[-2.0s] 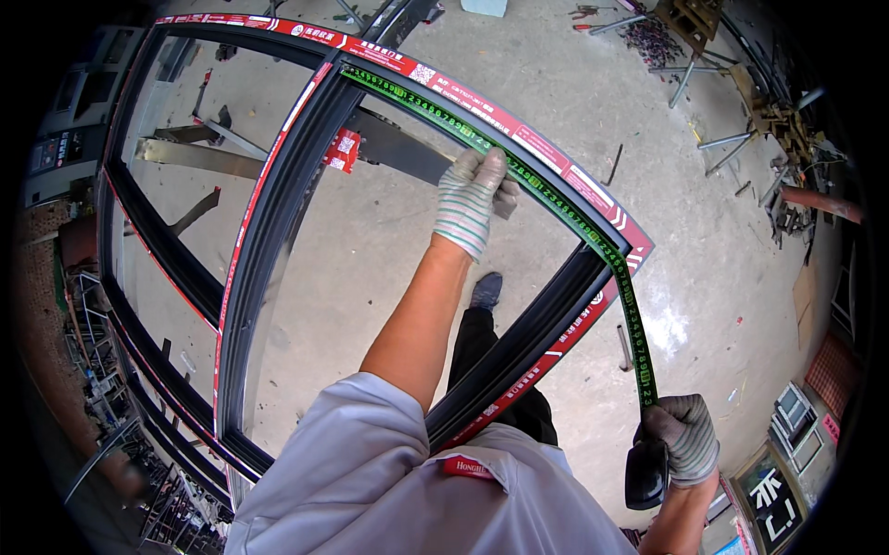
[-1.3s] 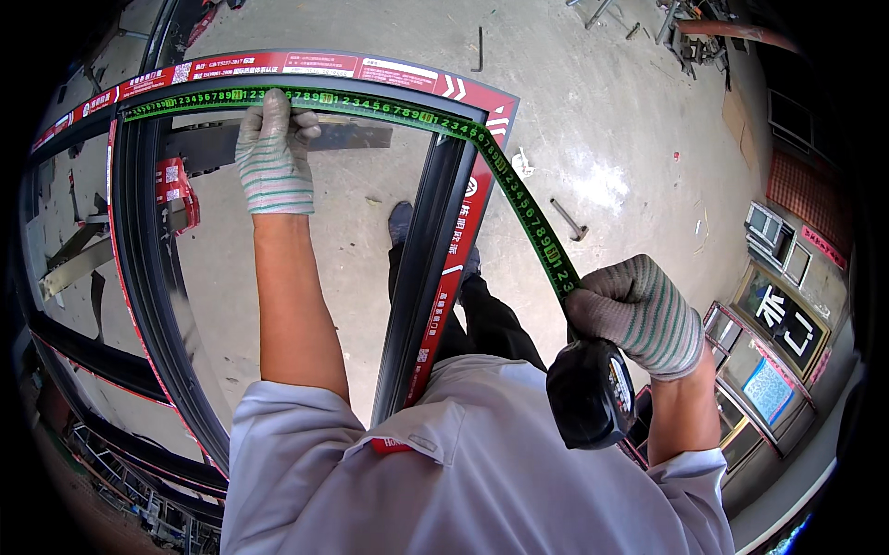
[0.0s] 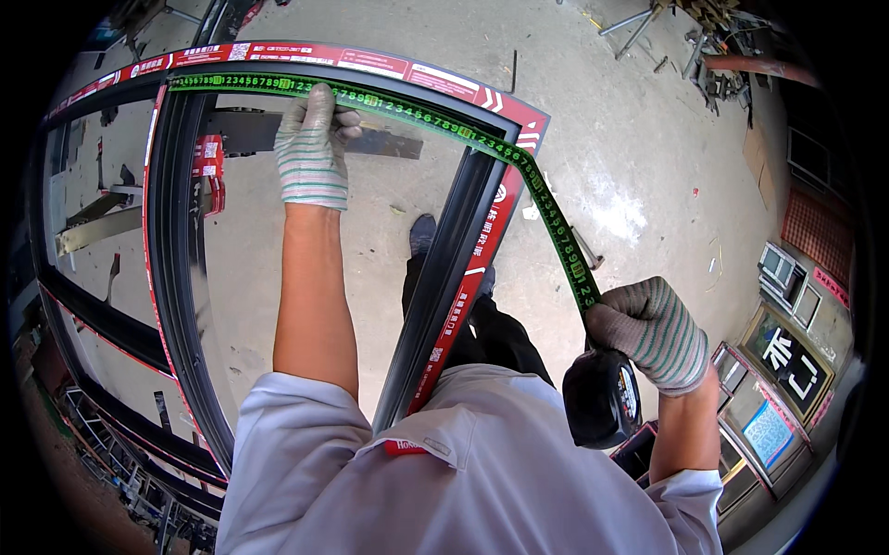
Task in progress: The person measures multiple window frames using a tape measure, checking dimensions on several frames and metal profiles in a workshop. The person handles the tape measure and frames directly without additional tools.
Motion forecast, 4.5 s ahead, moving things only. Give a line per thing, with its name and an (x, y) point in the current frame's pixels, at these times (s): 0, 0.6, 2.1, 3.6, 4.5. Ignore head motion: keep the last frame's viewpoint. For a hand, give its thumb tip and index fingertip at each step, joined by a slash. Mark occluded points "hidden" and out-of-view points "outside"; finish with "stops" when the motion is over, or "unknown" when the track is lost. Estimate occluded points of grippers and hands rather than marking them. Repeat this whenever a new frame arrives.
black tape measure with green blade: (601, 397) (592, 458) outside outside outside
left hand: (323, 89)/(329, 92) (268, 366)/(285, 352) outside (318, 530)/(324, 525) (317, 522)/(323, 517)
right hand: (593, 320)/(598, 348) (577, 399)/(590, 412) outside outside outside

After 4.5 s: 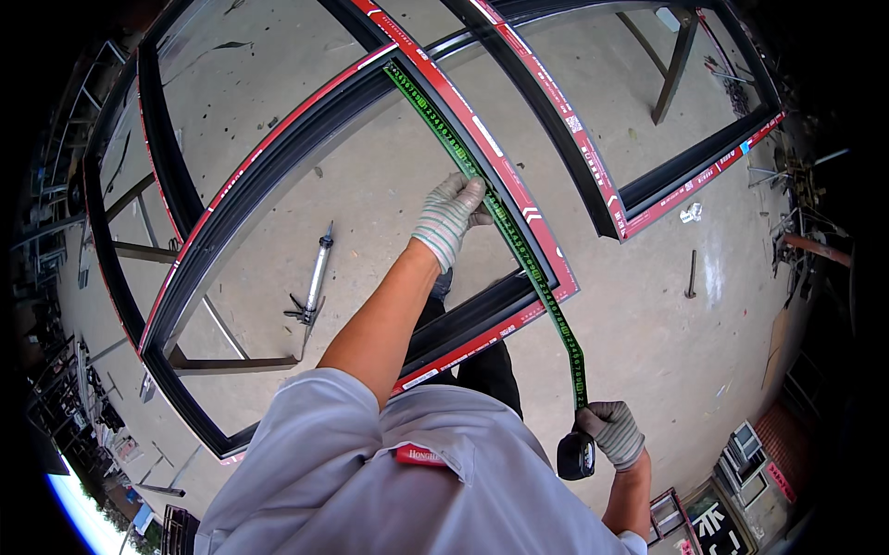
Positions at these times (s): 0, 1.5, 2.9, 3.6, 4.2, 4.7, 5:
black tape measure with green blade: (576, 455) (560, 472) (558, 468) (559, 465) (558, 463) (560, 463) (592, 459)
left hand: (479, 177)/(487, 186) (480, 177)/(479, 175) (476, 174)/(476, 170) (477, 173)/(475, 174) (478, 175)/(477, 175) (474, 177)/(473, 177) (494, 166)/(493, 172)
right hand: (581, 413)/(579, 431) (562, 418)/(563, 442) (562, 415)/(566, 437) (561, 415)/(568, 437) (560, 412)/(564, 434) (565, 413)/(563, 433) (595, 414)/(594, 433)

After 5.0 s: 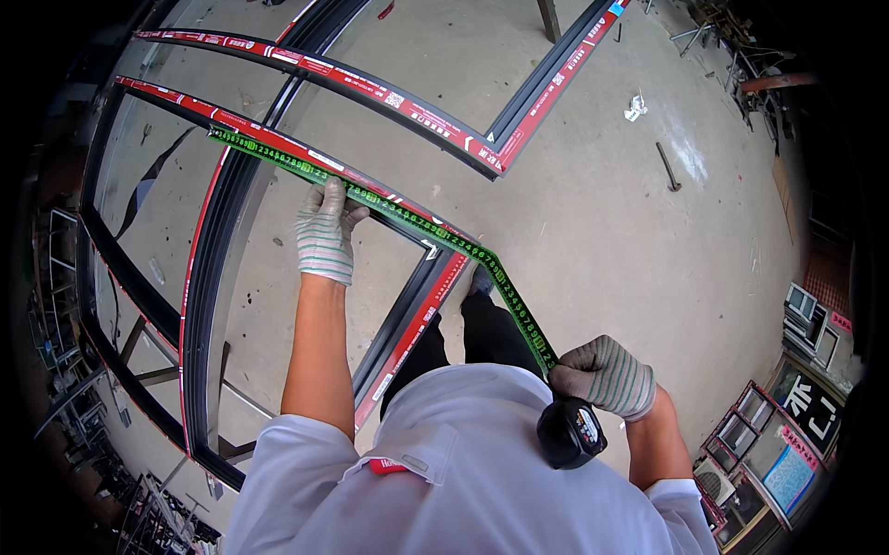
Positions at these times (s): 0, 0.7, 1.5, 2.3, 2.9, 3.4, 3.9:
black tape measure with green blade: (569, 433) (585, 317) (572, 278) (583, 245) (574, 246) (567, 245) (571, 252)
left hand: (338, 176)/(346, 181) (365, 105)/(372, 115) (354, 109)/(351, 120) (364, 110)/(366, 124) (358, 112)/(359, 121) stops
right hand: (557, 376)/(567, 399) (565, 267)/(573, 291) (538, 230)/(547, 252) (558, 233)/(563, 249) (543, 225)/(551, 243) (532, 209)/(556, 225) (528, 198)/(534, 225)

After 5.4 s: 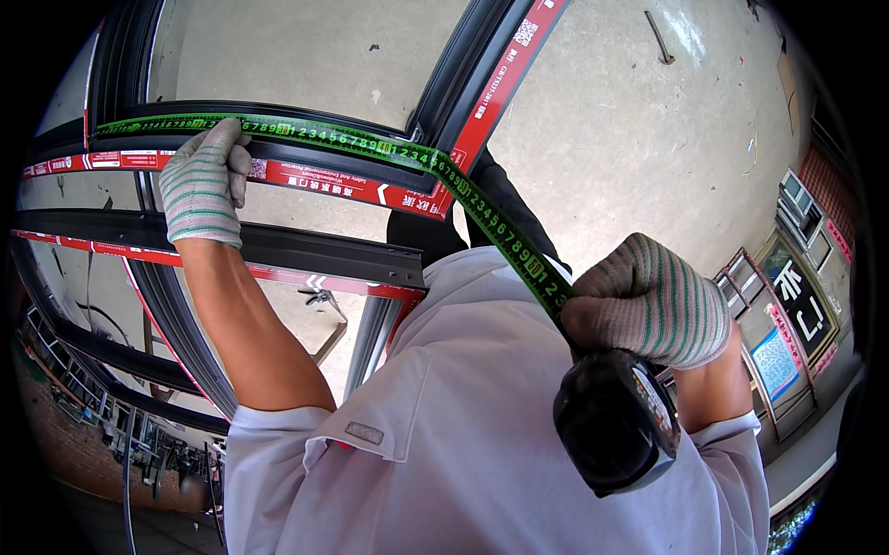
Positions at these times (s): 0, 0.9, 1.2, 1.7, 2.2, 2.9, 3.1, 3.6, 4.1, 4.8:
black tape measure with green blade: (615, 420) (608, 423) (604, 427) (600, 430) (599, 429) (599, 427) (602, 424) (605, 421) (601, 387) (608, 329)
left hand: (234, 118)/(240, 133) (231, 117)/(238, 131) (232, 119)/(238, 136) (230, 123)/(235, 136) (232, 126)/(233, 133) (233, 127)/(235, 133) (232, 125)/(234, 132) (231, 125)/(234, 137) (236, 124)/(242, 138) (246, 122)/(258, 137)
right hand: (570, 325)/(570, 338) (565, 326)/(567, 340) (565, 330)/(566, 342) (562, 329)/(559, 340) (563, 349)/(560, 349) (574, 335)/(570, 347) (569, 333)/(568, 345) (569, 336)/(564, 339) (567, 315)/(564, 331) (570, 290)/(562, 301)

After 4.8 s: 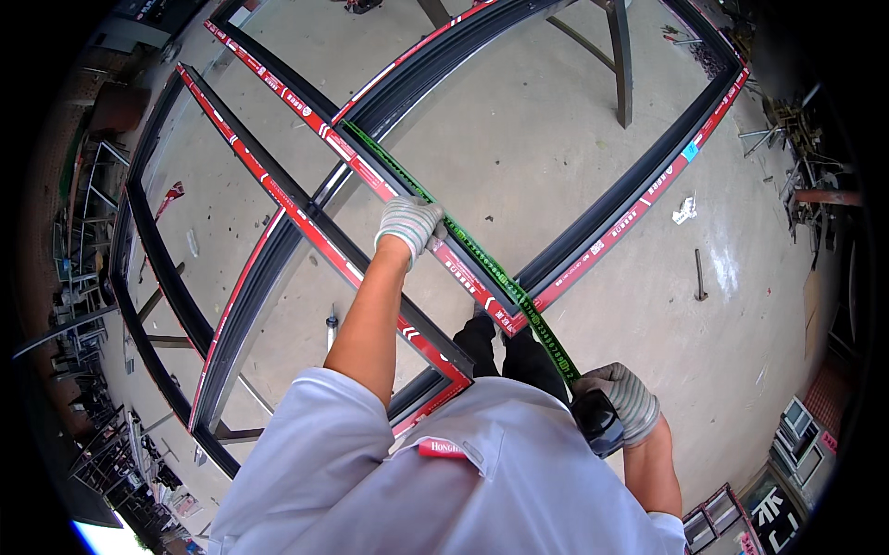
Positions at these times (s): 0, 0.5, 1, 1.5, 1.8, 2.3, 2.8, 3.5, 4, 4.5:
black tape measure with green blade: (597, 422) (563, 415) (569, 401) (700, 427) (728, 427) (785, 413) (811, 398) (836, 373) stops
left hand: (440, 209)/(442, 222) (433, 204)/(433, 217) (422, 186)/(420, 199) (714, 241)/(701, 256) (778, 262)/(770, 270) (828, 299)/(823, 300) (841, 299)/(839, 301) (853, 288)/(851, 290) (856, 293)/(854, 296) (855, 302)/(854, 307)
right hand: (579, 388)/(571, 398) (564, 382)/(556, 396) (604, 384)/(594, 391) (698, 399)/(689, 400) (719, 402)/(710, 404) (774, 398)/(770, 400) (806, 386)/(802, 389) (832, 365)/(829, 367) (836, 362)/(833, 363) (837, 361)/(835, 362)

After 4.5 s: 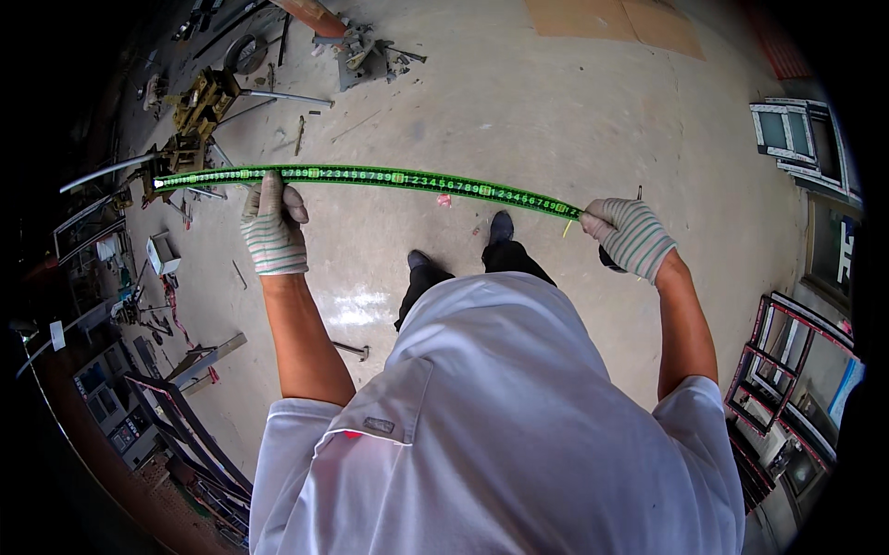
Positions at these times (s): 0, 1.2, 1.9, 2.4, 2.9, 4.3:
black tape measure with green blade: (613, 258) (555, 206) (467, 180) (366, 125) (316, 145) (244, 223)
left hand: (270, 174)/(283, 190) (227, 213)/(240, 225) (233, 224)/(244, 229) (261, 269)/(269, 267) (308, 300)/(314, 298) (227, 353)/(234, 349)
right hand: (587, 219)/(591, 221) (530, 172)/(538, 172) (458, 168)/(472, 169) (363, 136)/(371, 133) (316, 165)/(323, 160) (252, 235)/(260, 228)

